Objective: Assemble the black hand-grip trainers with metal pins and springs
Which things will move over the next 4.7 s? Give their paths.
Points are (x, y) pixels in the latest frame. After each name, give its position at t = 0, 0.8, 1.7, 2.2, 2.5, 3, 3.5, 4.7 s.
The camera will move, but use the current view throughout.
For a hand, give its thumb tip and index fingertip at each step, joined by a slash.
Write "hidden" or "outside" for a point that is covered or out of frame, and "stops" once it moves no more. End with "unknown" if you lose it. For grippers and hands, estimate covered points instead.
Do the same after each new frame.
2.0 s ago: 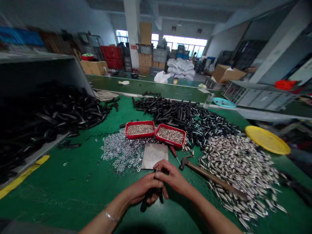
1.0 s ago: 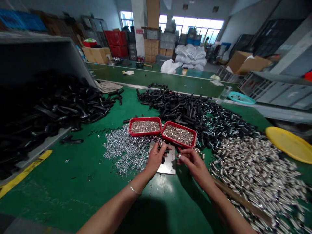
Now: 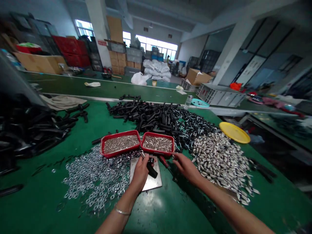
black grip handle with spring and adjuster: (151, 167) (148, 167) (145, 170) (147, 162) (148, 165) (150, 164) (148, 165) (157, 194)
left hand: (148, 154)/(148, 156) (145, 153)/(147, 155) (145, 153)/(148, 153) (143, 153)/(144, 153) (144, 155)/(144, 156) (143, 154)/(146, 154) (144, 155)/(146, 154) (152, 175)/(152, 176)
right hand: (174, 161)/(171, 154) (171, 147)/(170, 144) (156, 163)/(150, 158) (152, 165)/(148, 160) (148, 161)/(148, 172) (147, 166)/(152, 168) unknown

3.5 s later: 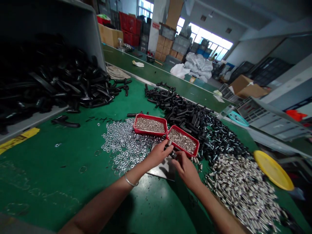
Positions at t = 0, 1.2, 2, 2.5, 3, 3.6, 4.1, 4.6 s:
wooden-handled claw hammer: (209, 197) (209, 197) (209, 197) (208, 197) (208, 192) (195, 187) (194, 186) (200, 193)
black grip handle with spring and adjuster: (173, 157) (174, 186) (164, 160) (166, 160) (166, 160) (166, 161) (165, 161) (173, 172)
left hand: (174, 146)/(174, 147) (177, 168)/(175, 169) (174, 161)/(171, 160) (179, 139)/(179, 140) (173, 146)/(174, 146) (169, 153)/(166, 154) (167, 168)/(167, 146) (174, 182)/(174, 163)

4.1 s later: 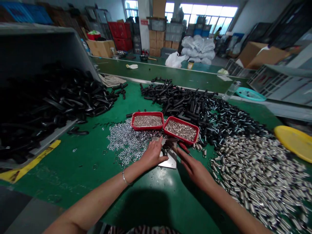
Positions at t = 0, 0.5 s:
black grip handle with spring and adjuster: (164, 151) (169, 159)
left hand: (167, 157)/(163, 136) (171, 168)/(166, 151)
right hand: (184, 162)/(179, 148) (172, 154)/(164, 155)

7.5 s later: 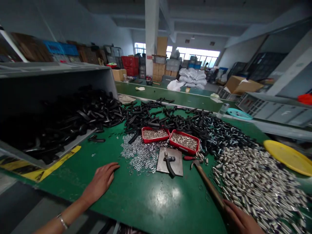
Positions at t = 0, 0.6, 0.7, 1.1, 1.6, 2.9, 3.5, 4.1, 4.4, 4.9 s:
wooden-handled claw hammer: (211, 187) (206, 170) stops
black grip handle with spring and adjuster: (169, 165) (169, 164) (166, 162) (168, 163) (169, 168) (178, 178) (171, 170) stops
curved black grip handle: (134, 138) (134, 138) (134, 138) (131, 135) (130, 148) (172, 163) (168, 163) (163, 164) (163, 164) (166, 159)
left hand: (114, 174)/(119, 167) (125, 155)/(127, 153) (132, 145)/(133, 143) (133, 134)/(135, 134) (136, 142)/(135, 141) (176, 164)/(173, 164) unknown
right hand: (225, 204)/(221, 198) (163, 151)/(167, 153) (165, 149)/(167, 152) (178, 147)/(176, 150) (175, 149)/(175, 152) (181, 157)/(179, 161) (183, 146)/(182, 144) (182, 138)/(182, 138) (184, 136)/(182, 136) (178, 151)/(177, 154)

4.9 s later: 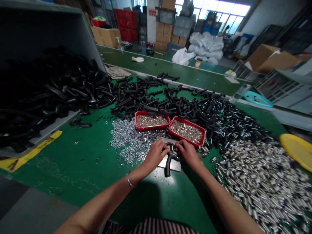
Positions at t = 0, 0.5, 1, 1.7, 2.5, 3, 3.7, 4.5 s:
wooden-handled claw hammer: (213, 187) (213, 187) (213, 187) (220, 194) (213, 185) (216, 190) (210, 186) (215, 190)
left hand: (169, 149)/(167, 151) (171, 153)/(169, 154) (173, 161)/(172, 154) (171, 162)/(174, 158) (172, 162)/(175, 154) (170, 162)/(168, 146) (167, 160)/(167, 142) (170, 157)/(172, 149)
right hand: (177, 144)/(176, 147) (176, 143)/(173, 144) (174, 145)/(172, 147) (206, 173)/(208, 175) (198, 162)/(196, 166) (207, 174)/(200, 173) (206, 167)/(200, 172) (176, 153)/(174, 154)

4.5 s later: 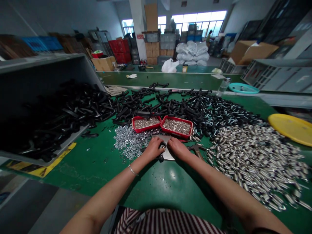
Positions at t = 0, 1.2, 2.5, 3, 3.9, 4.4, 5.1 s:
wooden-handled claw hammer: (211, 175) (211, 175) (211, 175) (211, 168) (187, 177) (194, 162) (225, 175)
left hand: (164, 149)/(165, 142) (166, 149)/(165, 149) (166, 151)/(165, 150) (165, 150)/(165, 150) (165, 150)/(164, 151) (165, 151)/(165, 150) (155, 156)/(157, 145)
right hand: (169, 145)/(167, 147) (173, 141)/(173, 143) (170, 147)/(168, 147) (203, 163)/(207, 166) (180, 161)/(181, 153) (186, 159)/(179, 145) (214, 161)/(210, 153)

